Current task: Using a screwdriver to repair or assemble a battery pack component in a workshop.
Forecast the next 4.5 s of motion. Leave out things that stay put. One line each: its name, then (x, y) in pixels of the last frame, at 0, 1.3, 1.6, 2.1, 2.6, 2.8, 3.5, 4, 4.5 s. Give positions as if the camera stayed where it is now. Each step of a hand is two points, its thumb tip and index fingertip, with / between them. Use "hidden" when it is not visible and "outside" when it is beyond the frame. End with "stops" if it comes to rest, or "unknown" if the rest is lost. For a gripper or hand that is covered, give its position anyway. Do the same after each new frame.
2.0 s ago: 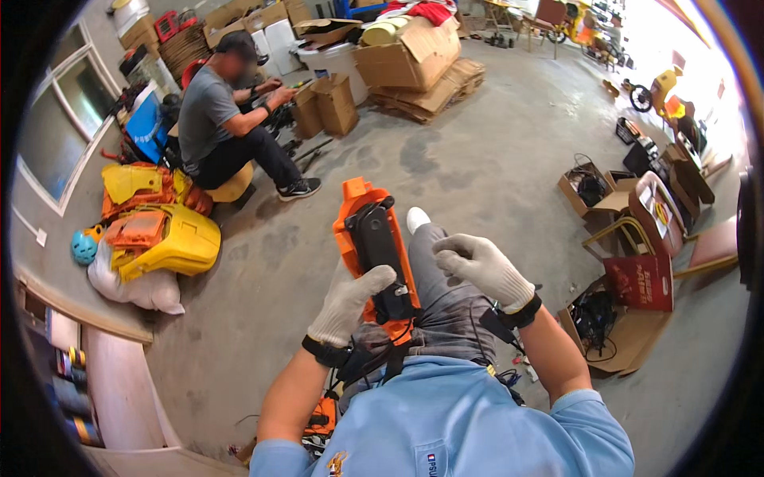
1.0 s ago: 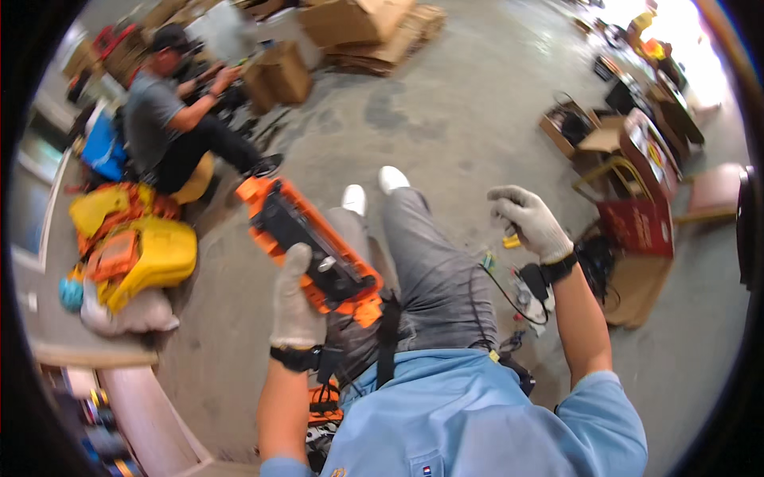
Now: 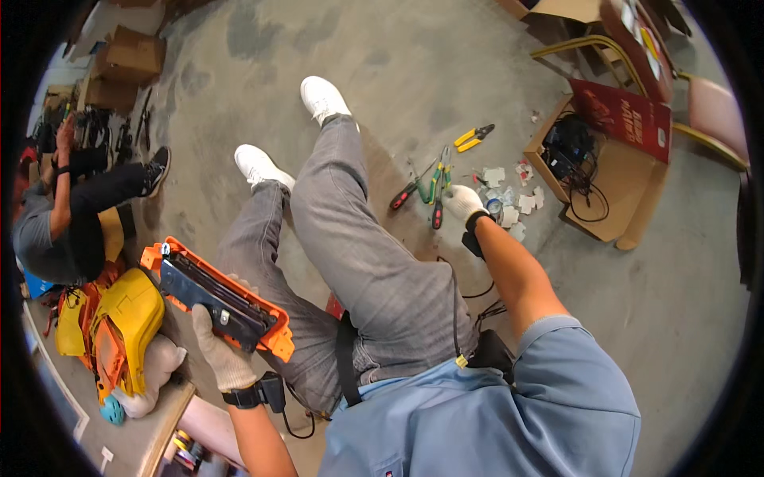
orange and black plastic housing assembly: (217, 301) (221, 312) (222, 316) (230, 303) (224, 328) (215, 371) (286, 395) (294, 354) (303, 321)
green-handled screwdriver: (421, 186) (424, 169) (421, 167) (430, 166) (469, 126) (487, 153) (442, 411) (300, 327) (294, 290)
left hand: (194, 309)/(222, 277) (193, 325)/(217, 294) (195, 328)/(220, 298) (213, 323)/(245, 293) (235, 360)/(224, 306) (236, 404)/(204, 338) (337, 422)/(275, 364) (356, 359)/(279, 286) (364, 336)/(284, 254)
right hand: (443, 197)/(447, 197) (416, 172)/(423, 167) (416, 171)/(420, 164) (423, 172)/(431, 171) (451, 146)/(456, 141) (463, 190)/(466, 176) (374, 458)/(368, 462) (297, 384)/(279, 372) (298, 341)/(280, 328)

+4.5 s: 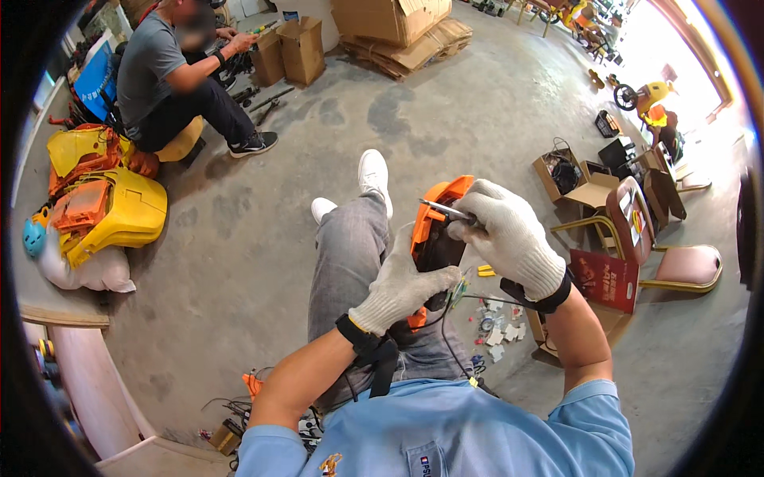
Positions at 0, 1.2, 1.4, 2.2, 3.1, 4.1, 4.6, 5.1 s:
orange and black plastic housing assembly: (437, 244) (421, 242) (420, 243) (420, 242) (422, 241) (422, 242) stops
green-handled screwdriver: (460, 216) (437, 217) (428, 219) (425, 218) (439, 209) (432, 209) stops
left hand: (456, 276)/(424, 221) (448, 257)/(433, 226) (449, 262)/(426, 220) (446, 259)/(427, 219) (448, 260)/(431, 224) (447, 258)/(429, 225) (447, 259)/(430, 224) (442, 263)/(425, 225)
right hand: (457, 232)/(460, 217) (430, 223)/(434, 210) (426, 221)/(430, 209) (427, 226)/(428, 212) (430, 220)/(435, 208) stops

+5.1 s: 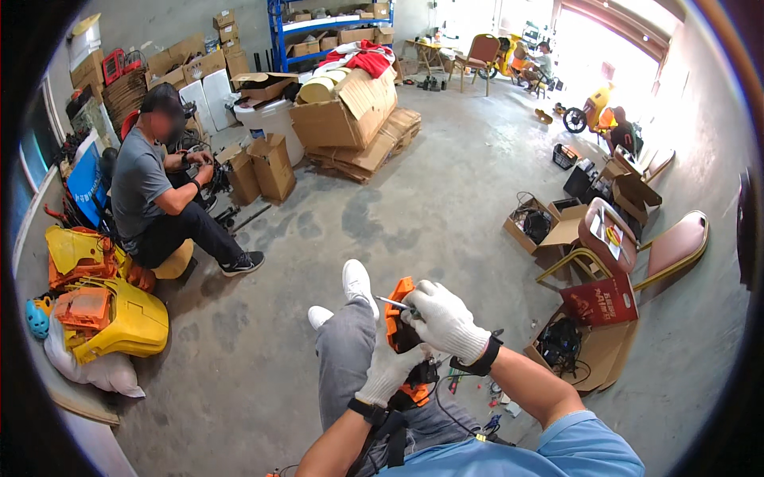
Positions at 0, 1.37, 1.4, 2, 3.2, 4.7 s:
orange and black plastic housing assembly: (407, 337) (404, 348) (403, 349) (400, 347) stops
green-handled screwdriver: (407, 308) (395, 316) (394, 315) (392, 314) (403, 319) (397, 319)
left hand: (427, 346)/(406, 319) (425, 344)/(403, 317) (426, 344)/(402, 316) (421, 346)/(389, 309) (417, 349)/(390, 312) (418, 351)/(386, 318)
right hand: (409, 317)/(410, 304) (402, 324)/(405, 312) (402, 324)/(404, 313) (392, 323)/(402, 314) (397, 328)/(403, 320) (399, 328)/(406, 319)

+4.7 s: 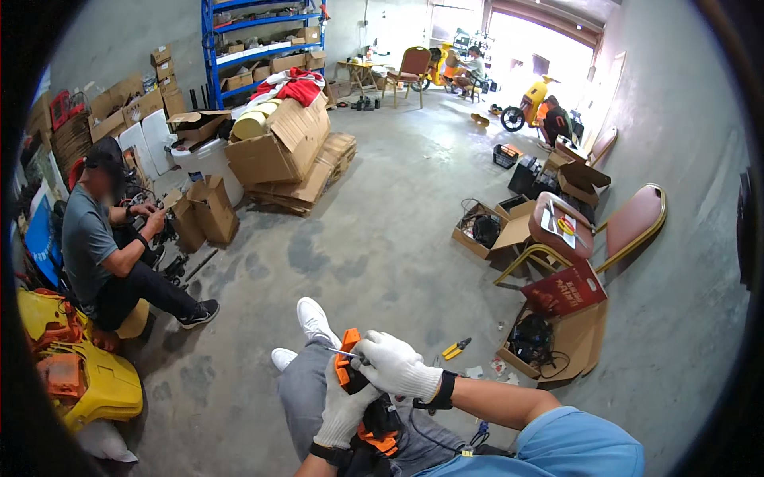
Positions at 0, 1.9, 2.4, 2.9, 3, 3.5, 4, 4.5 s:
orange and black plastic housing assembly: (364, 389) (262, 401) (268, 395) (268, 404) (262, 412) (268, 417) stops
green-handled screwdriver: (356, 357) (257, 381) (270, 372) (273, 372) (270, 383) (271, 396) (267, 392) (272, 400)
left hand: (383, 384)/(346, 355) (297, 409)/(236, 361) (293, 394)/(248, 364) (286, 408)/(242, 375) (284, 418)/(241, 382) (293, 422)/(249, 384) stops
right hand: (359, 365)/(365, 355) (263, 389)/(262, 374) (270, 381)/(271, 371) (267, 392)/(267, 379) (263, 399)/(265, 387) (270, 403)/(270, 388) stops

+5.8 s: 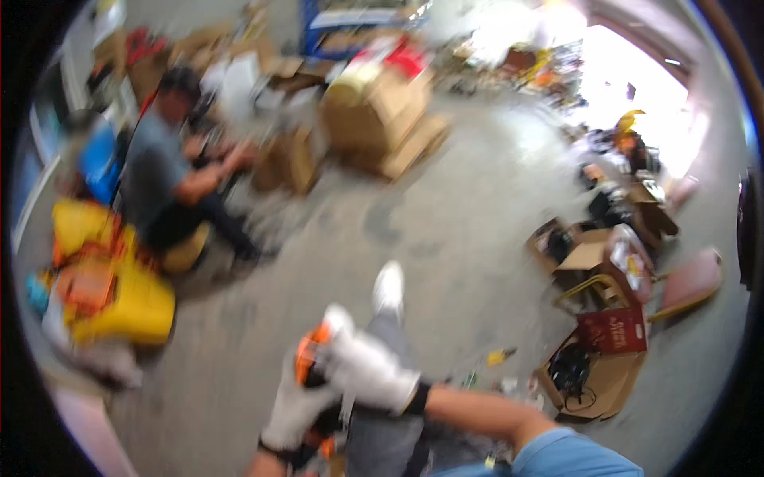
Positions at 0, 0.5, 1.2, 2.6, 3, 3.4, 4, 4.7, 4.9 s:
orange and black plastic housing assembly: (318, 379) (302, 376) (319, 380) (332, 379) (334, 377) (338, 378) stops
green-handled screwdriver: hidden (360, 360) (381, 369) (391, 362) (390, 369) (393, 368) (396, 365) (396, 361) (396, 358)
left hand: (344, 382)/(315, 335) (320, 384)/(277, 338) (340, 397)/(294, 346) (351, 395)/(311, 343) (352, 395)/(311, 344) (351, 395)/(311, 343) (356, 392)/(315, 340) stops
right hand: (323, 362)/(336, 353) (374, 372)/(355, 346) (396, 378)/(381, 358) (403, 371)/(393, 354) (410, 381)/(405, 361) (415, 378)/(411, 360) (422, 367)/(421, 353) (421, 365)/(417, 349) (419, 367)/(419, 347)

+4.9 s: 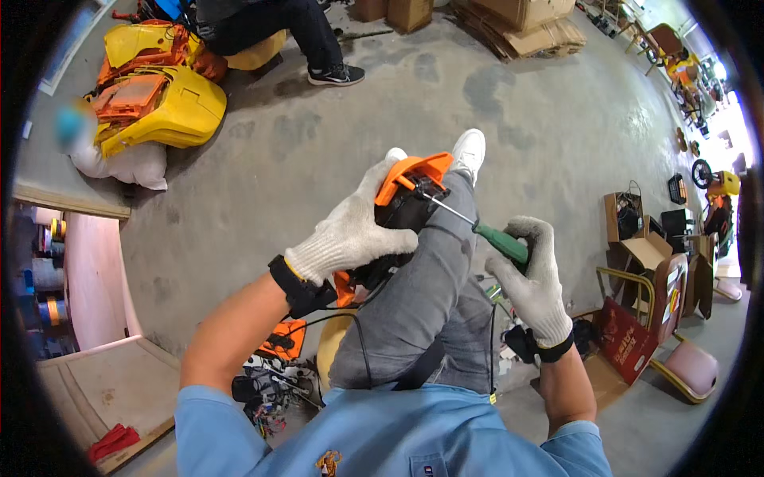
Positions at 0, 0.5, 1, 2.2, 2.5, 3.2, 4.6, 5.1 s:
green-handled screwdriver: (476, 227) (478, 228) (474, 225) (475, 229) (463, 236) (470, 232) (470, 228) (464, 223)
right hand: (498, 251)/(508, 227) (496, 252)/(506, 228) (490, 249)/(492, 233) (483, 247)/(475, 234) (481, 262)/(476, 230) (477, 263)/(475, 227) (483, 244)/(467, 226) (480, 239)/(466, 202)

